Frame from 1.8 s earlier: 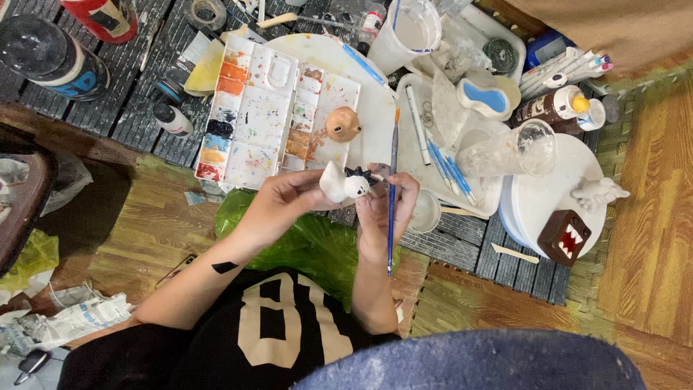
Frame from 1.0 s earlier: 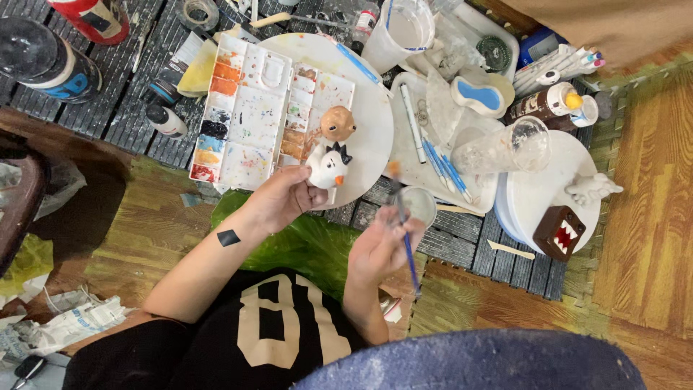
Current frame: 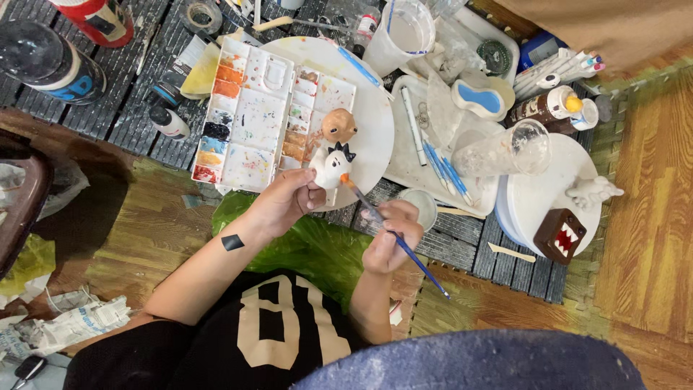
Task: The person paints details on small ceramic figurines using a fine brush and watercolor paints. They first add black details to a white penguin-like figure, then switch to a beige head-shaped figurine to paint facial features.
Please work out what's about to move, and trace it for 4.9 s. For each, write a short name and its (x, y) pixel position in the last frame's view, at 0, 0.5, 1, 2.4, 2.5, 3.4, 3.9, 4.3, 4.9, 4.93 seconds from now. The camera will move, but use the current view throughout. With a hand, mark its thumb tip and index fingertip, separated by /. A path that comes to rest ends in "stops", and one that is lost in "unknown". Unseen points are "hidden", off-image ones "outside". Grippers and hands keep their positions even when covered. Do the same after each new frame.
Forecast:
white penguin-like figurine with black spikes: (330, 167) (331, 167) (331, 170) (295, 150) (287, 153) (260, 154) (273, 157) (291, 160) stops
dark blue flat brush with orange bristles: (394, 235) (398, 227) (405, 231) (384, 195) (378, 193) (355, 189) (383, 200) (368, 227) (358, 237) (360, 238)
left hand: (309, 171)/(321, 185) (310, 174)/(319, 189) (312, 176)/(324, 190) (273, 162)/(299, 171) (267, 162)/(281, 179) (260, 174)/(250, 144) (273, 176)/(264, 149) (290, 180)/(275, 151) stops
right hand: (387, 231)/(390, 223) (396, 227)/(393, 215) (396, 228)/(401, 222) (381, 191)/(377, 185) (378, 190)/(372, 184) (355, 186)/(356, 181) (384, 209)/(385, 194) (360, 224)/(364, 216) (340, 218)/(342, 217) (341, 218)/(342, 216)

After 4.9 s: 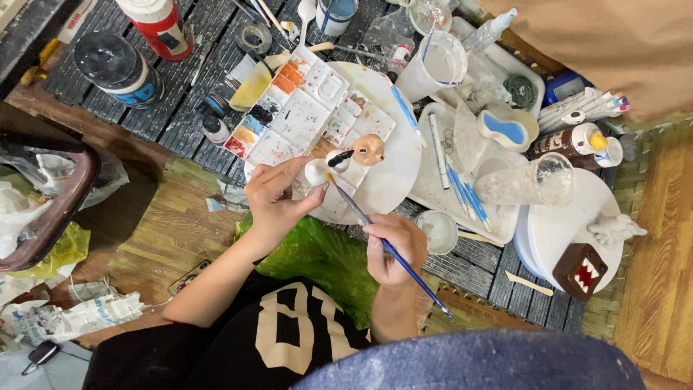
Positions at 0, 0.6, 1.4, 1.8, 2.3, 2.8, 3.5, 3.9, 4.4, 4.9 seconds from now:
white penguin-like figurine with black spikes: (326, 169) (327, 171) (332, 173) (331, 175) (334, 179) (340, 182) (334, 181) stops
dark blue flat brush with orange bristles: (388, 245) (404, 236) (404, 232) (415, 231) (426, 226) (438, 235) (385, 254) (383, 254) (382, 253) (409, 210)
left hand: (321, 188)/(310, 159) (323, 190)/(313, 162) (326, 188)/(312, 165) (326, 190)/(313, 166) (328, 199)/(318, 172) (328, 202)/(325, 176) (330, 198)/(318, 172) stops
right hand: (371, 224)/(373, 222) (391, 222)/(393, 219) (391, 223)/(391, 217) (407, 228)/(407, 222) (421, 224)/(421, 216) (443, 237)/(444, 227) (376, 240)/(383, 235) (373, 234)/(378, 232) (371, 233)/(379, 232) (393, 202)/(398, 198)

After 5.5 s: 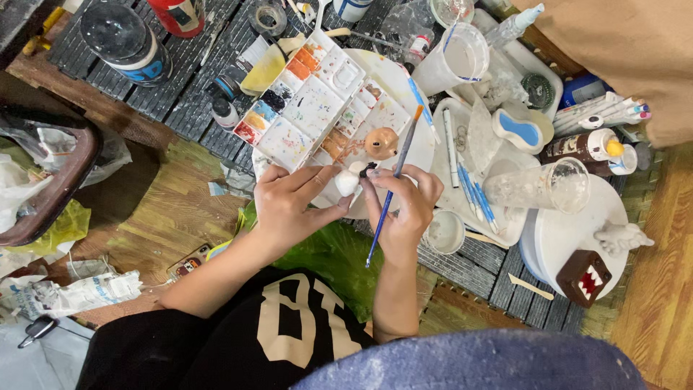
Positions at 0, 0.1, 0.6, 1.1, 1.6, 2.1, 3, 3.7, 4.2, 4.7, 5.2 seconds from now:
dark blue flat brush with orange bristles: (393, 186) (392, 185) (389, 187) (392, 186) (389, 189) (390, 188) (392, 188) (419, 189) (415, 209) (414, 217) (407, 208)
left hand: (346, 196)/(335, 168) (345, 195)/(336, 168) (343, 198)/(333, 171) (342, 200)/(332, 172) (342, 199)/(331, 175) (339, 201)/(330, 173) (341, 203)/(332, 174) (339, 201)/(330, 171) (330, 192)/(325, 167) stops
right hand: (364, 180)/(379, 180) (364, 180)/(377, 180) (367, 184)/(375, 184) (364, 185)/(378, 184) (361, 185)/(377, 188) (365, 182)/(379, 187) (363, 185)/(383, 189) (397, 182)/(409, 190) (397, 206)/(408, 211) (403, 212)/(409, 217) (389, 202)/(402, 204)

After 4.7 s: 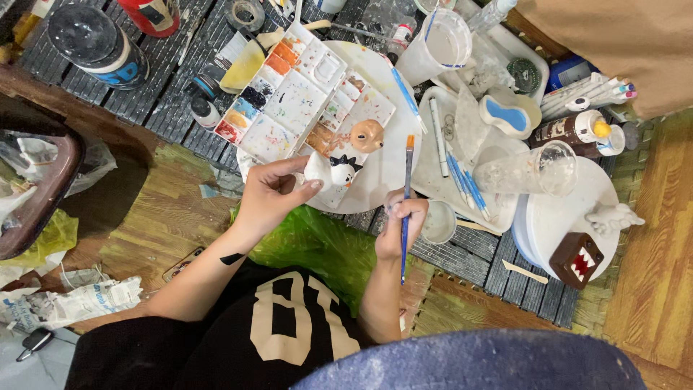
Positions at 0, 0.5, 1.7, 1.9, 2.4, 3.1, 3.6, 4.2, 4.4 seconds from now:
white penguin-like figurine with black spikes: (330, 171) (329, 171) (272, 157) (258, 143) (244, 120) (236, 112) (225, 138) (191, 157) (201, 156)
dark blue flat brush with orange bristles: (406, 209) (399, 201) (366, 144) (350, 147) stops
thin blue detail brush: hidden hidden hidden hidden hidden outside outside outside (318, 72)
left hand: (316, 188)/(317, 162) (318, 191)/(313, 166) (272, 174)/(256, 145) (260, 161)/(242, 131) (247, 138)/(225, 109) (240, 131)/(220, 101) (229, 152)/(206, 124) (195, 168)/(169, 149) (205, 169)/(182, 149)
right hand: (394, 205)/(401, 210) (381, 196)/(393, 197) (355, 151)/(385, 109) (345, 142)/(362, 121) outside outside outside outside (312, 68)/(327, 60)

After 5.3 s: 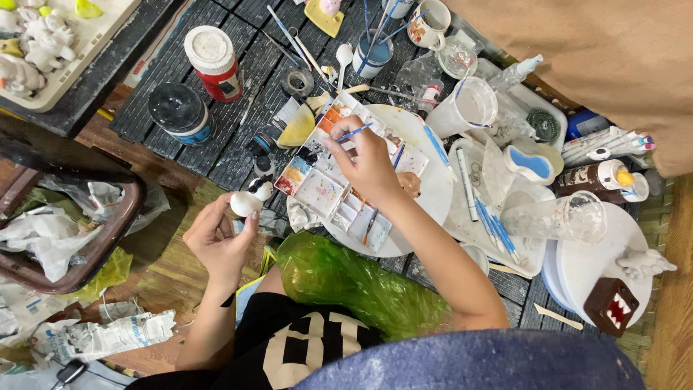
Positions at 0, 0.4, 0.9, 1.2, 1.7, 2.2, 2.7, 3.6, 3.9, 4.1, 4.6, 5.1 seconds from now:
white penguin-like figurine with black spikes: (250, 199) (272, 194) (350, 218) (362, 225) (368, 228) stops
thin blue detail brush: (341, 139) (416, 135) (411, 259) (429, 275) (429, 277) (426, 276) (426, 277) (429, 277) (437, 275) (435, 276) (436, 275) (422, 285)
left hand: (253, 211)/(235, 193) (276, 210)/(257, 190) (347, 237)/(334, 209) (358, 245)/(346, 217) (364, 246)/(351, 220) stops
right hand: (325, 143)/(335, 134) (427, 121)/(421, 129) (401, 252)/(409, 249) (414, 258)/(421, 253) (407, 255)/(414, 251) (405, 253)/(413, 248) (404, 253)/(412, 248) (404, 254)/(413, 249) (414, 252)/(421, 248) (411, 254)/(418, 250) (414, 255)/(420, 251) (399, 256)/(410, 252)

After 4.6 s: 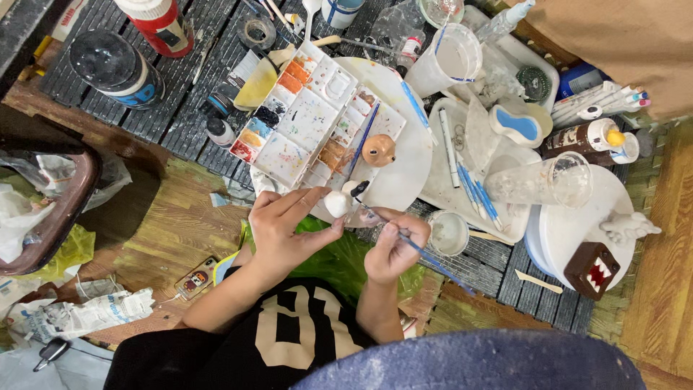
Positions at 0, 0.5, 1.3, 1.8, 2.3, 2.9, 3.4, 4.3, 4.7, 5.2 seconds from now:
white penguin-like figurine with black spikes: (343, 200) (342, 200) (342, 201) (342, 201) (342, 201) (339, 202) (332, 196) (329, 190) (332, 189) (343, 200)
thin blue detail brush: (415, 246) (399, 257) (422, 250) (423, 243) (423, 243) (441, 247) (437, 241) (412, 226) (395, 220) (400, 215)
left hand: (339, 218)/(324, 190) (339, 218)/(323, 191) (335, 221)/(323, 192) (337, 221)/(325, 191) (337, 221)/(326, 190) (329, 219)/(324, 191) (319, 212)/(319, 186) (314, 203)/(319, 183) (323, 203)/(323, 179) (331, 217)/(330, 186)
right hand: (391, 226)/(398, 221) (375, 227)/(388, 223) (402, 228)/(408, 224) (398, 222)/(405, 218) (400, 222)/(406, 217) (428, 228)/(438, 225) (428, 228)/(433, 223) (396, 209)/(404, 196) (356, 212)/(381, 181) (352, 214)/(382, 187)

